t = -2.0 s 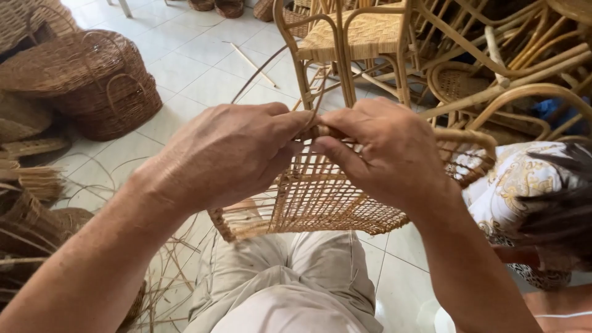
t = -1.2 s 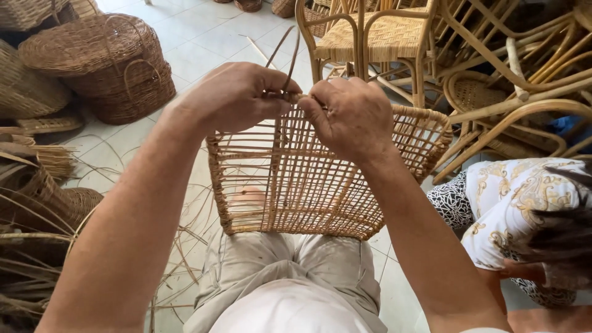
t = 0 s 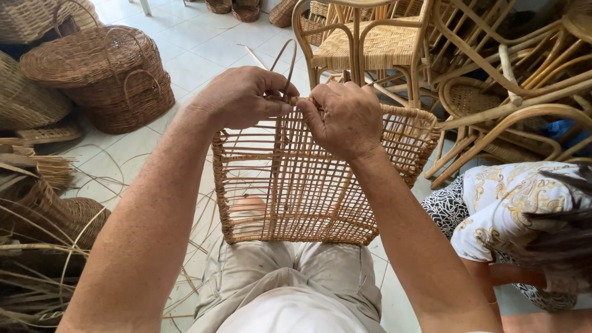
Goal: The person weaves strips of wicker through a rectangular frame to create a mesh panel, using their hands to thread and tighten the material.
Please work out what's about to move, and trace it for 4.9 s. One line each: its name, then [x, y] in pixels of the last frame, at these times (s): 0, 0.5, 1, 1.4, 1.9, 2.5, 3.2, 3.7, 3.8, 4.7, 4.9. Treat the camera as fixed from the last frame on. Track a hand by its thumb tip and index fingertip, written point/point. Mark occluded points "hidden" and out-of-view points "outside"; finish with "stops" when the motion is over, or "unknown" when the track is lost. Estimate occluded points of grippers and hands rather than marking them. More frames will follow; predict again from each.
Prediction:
rectangular woven wicker panel: [314, 176] [315, 175] [315, 167] [311, 156] [307, 208] [290, 219] [296, 219] [297, 216] stops
long thin wicker strip: [293, 43] [275, 35] [275, 30] [260, 35] [208, 178] [211, 222] [246, 224] [226, 205] [216, 198] [218, 180] [215, 204]
left hand: [289, 106]/[299, 99] [283, 98]/[286, 93] [281, 92]/[281, 95] [264, 78]/[266, 75] [218, 188]/[216, 188] [214, 220]/[213, 219] [242, 227]/[244, 223] [219, 206]/[217, 201] [201, 190]/[198, 187] [177, 162]/[175, 167] [154, 197]/[156, 199]
right hand: [299, 100]/[320, 108] [303, 102]/[319, 109] [380, 208]/[425, 193] [375, 198]/[367, 213] [353, 154]/[363, 163] [278, 213]/[269, 203] [269, 222]/[260, 219] [251, 226]/[248, 221] [250, 226]/[250, 223] [254, 212]/[254, 213] [253, 217]/[252, 216]

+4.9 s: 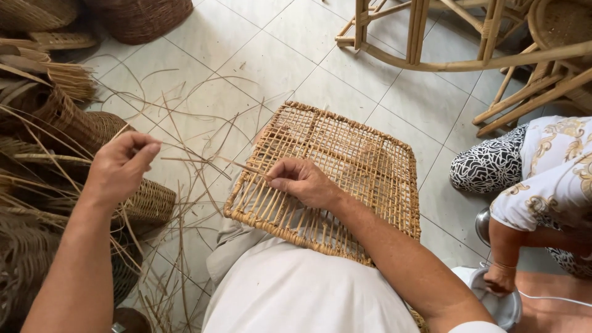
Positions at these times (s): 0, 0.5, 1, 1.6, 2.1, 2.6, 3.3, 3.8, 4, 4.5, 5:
rectangular woven wicker panel: [327, 187] [319, 192] [319, 192] [315, 191] [312, 190] [316, 185] stops
long thin wicker strip: [227, 162] [216, 167] [213, 130] [183, 193] [206, 199] [230, 206] [286, 167] [381, 103] [325, 137] [318, 90] [318, 171]
left hand: [156, 148]/[158, 150] [209, 164]/[209, 157] [176, 129]/[179, 126] [124, 194]/[126, 191] [199, 214]/[195, 172] [216, 207]/[222, 205] [259, 157]/[250, 155] [157, 130]/[158, 140] [214, 136]/[207, 136] [269, 159]/[253, 160] [206, 172]/[204, 177]
right hand: [270, 183]/[269, 182] [287, 150]/[272, 136] [276, 169]/[266, 177] [265, 200]/[250, 200] [249, 203]/[238, 205] [245, 210]/[234, 209] [298, 151]/[306, 106] [432, 111]/[418, 125] [465, 105]/[469, 85] [376, 186]/[371, 180] [414, 186]/[406, 186]

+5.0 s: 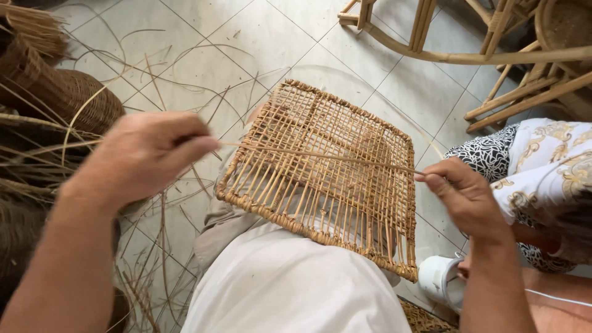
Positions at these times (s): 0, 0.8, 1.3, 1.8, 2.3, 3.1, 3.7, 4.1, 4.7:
long thin wicker strip: [333, 158] [316, 178] [377, 111] [395, 126] [409, 155] [412, 117] [396, 123] [395, 123] [391, 112]
left hand: [214, 150]/[210, 155] [315, 175]/[296, 182] [292, 183]/[291, 189] [262, 181]/[255, 189] [266, 192]/[259, 184] [265, 189]/[259, 185] [259, 180]/[260, 173] [258, 175]/[260, 177] [252, 174]/[254, 171]
right hand: [428, 180]/[419, 179] [314, 191]/[309, 159] [311, 184]/[297, 183] [299, 174]/[292, 175] [296, 171]/[295, 176] [303, 165]/[303, 171] [306, 184]/[301, 188] [308, 184]/[305, 189] [302, 183]/[296, 188]

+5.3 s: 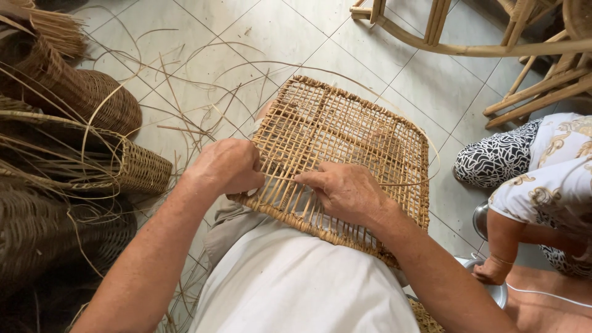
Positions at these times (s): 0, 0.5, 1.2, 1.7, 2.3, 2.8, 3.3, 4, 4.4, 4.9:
rectangular woven wicker panel: [335, 168] [331, 171] [332, 171] [328, 169] [330, 172] [329, 172] [333, 173] [338, 171] [339, 174] [344, 178]
long thin wicker strip: [398, 109] [401, 119] [391, 104] [388, 106] [391, 113] [392, 114] [399, 106] [407, 179] [271, 172] [291, 179]
left hand: [261, 179]/[256, 176] [261, 175]/[251, 180] [253, 171]/[249, 171] [240, 174]/[241, 175] [246, 173]/[240, 176] [250, 175]/[241, 176] [229, 161]/[226, 158] [187, 122]/[179, 95] [123, 91]/[95, 99] [228, 179]/[227, 181]
right hand: [313, 181]/[296, 177] [311, 178]/[293, 175] [297, 185]/[286, 183] [317, 187]/[300, 180] [324, 185]/[305, 182] [320, 187]/[304, 185] [291, 188]/[275, 181] [329, 191]/[319, 185] [338, 195]/[339, 193] [336, 175]/[338, 192]

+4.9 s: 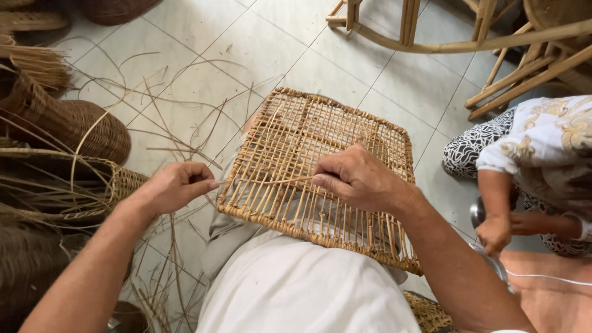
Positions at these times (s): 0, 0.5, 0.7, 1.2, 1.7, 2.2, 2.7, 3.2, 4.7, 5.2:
rectangular woven wicker panel: [322, 174] [322, 174] [322, 174] [319, 169] [316, 164] [317, 161] [317, 154] [318, 154] [330, 157] [330, 156]
long thin wicker strip: [273, 181] [293, 148] [292, 159] [207, 151] [199, 140] [217, 139] [214, 134] [227, 132] [275, 171] [274, 168]
left hand: [213, 189]/[212, 191] [184, 152]/[189, 140] [225, 183]/[216, 194] [189, 154]/[186, 135] [184, 133]/[181, 135] [210, 142]/[217, 134] [203, 123]/[193, 129] [214, 133]/[202, 115] [269, 180]/[267, 177] [268, 175]/[268, 173]
right hand: [312, 172]/[317, 189] [304, 177]/[328, 184] [307, 176]/[323, 181] [275, 160]/[266, 164] [262, 162]/[266, 165] [264, 165]/[255, 154] [263, 165]/[258, 157] [266, 168]/[263, 157] [290, 183]/[281, 169] [288, 175]/[280, 168]

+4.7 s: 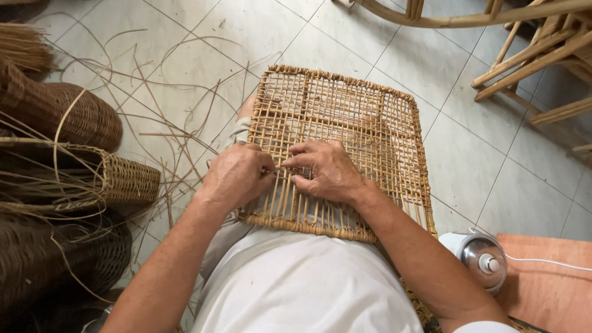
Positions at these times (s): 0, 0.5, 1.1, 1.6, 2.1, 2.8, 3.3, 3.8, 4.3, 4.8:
long thin wicker strip: [278, 167] [277, 165] [254, 172] [253, 169] [277, 172] [297, 174] [321, 178] [321, 178] [331, 180] [335, 180]
left hand: [272, 177]/[269, 174] [270, 172]/[270, 170] [236, 176]/[239, 168] [237, 167]/[241, 163] [238, 176]/[239, 159] [285, 174]/[281, 169] [308, 168]/[304, 170] [307, 170]/[301, 171] [304, 174]/[300, 173] [313, 172]/[311, 170]
right hand: [293, 180]/[284, 166] [292, 173]/[284, 165] [271, 172]/[279, 161] [268, 169]/[276, 161] [323, 170]/[313, 160] [319, 173]/[314, 167] [339, 181]/[336, 176] [335, 177]/[334, 175] [369, 166]/[357, 162] [360, 180]/[358, 178]

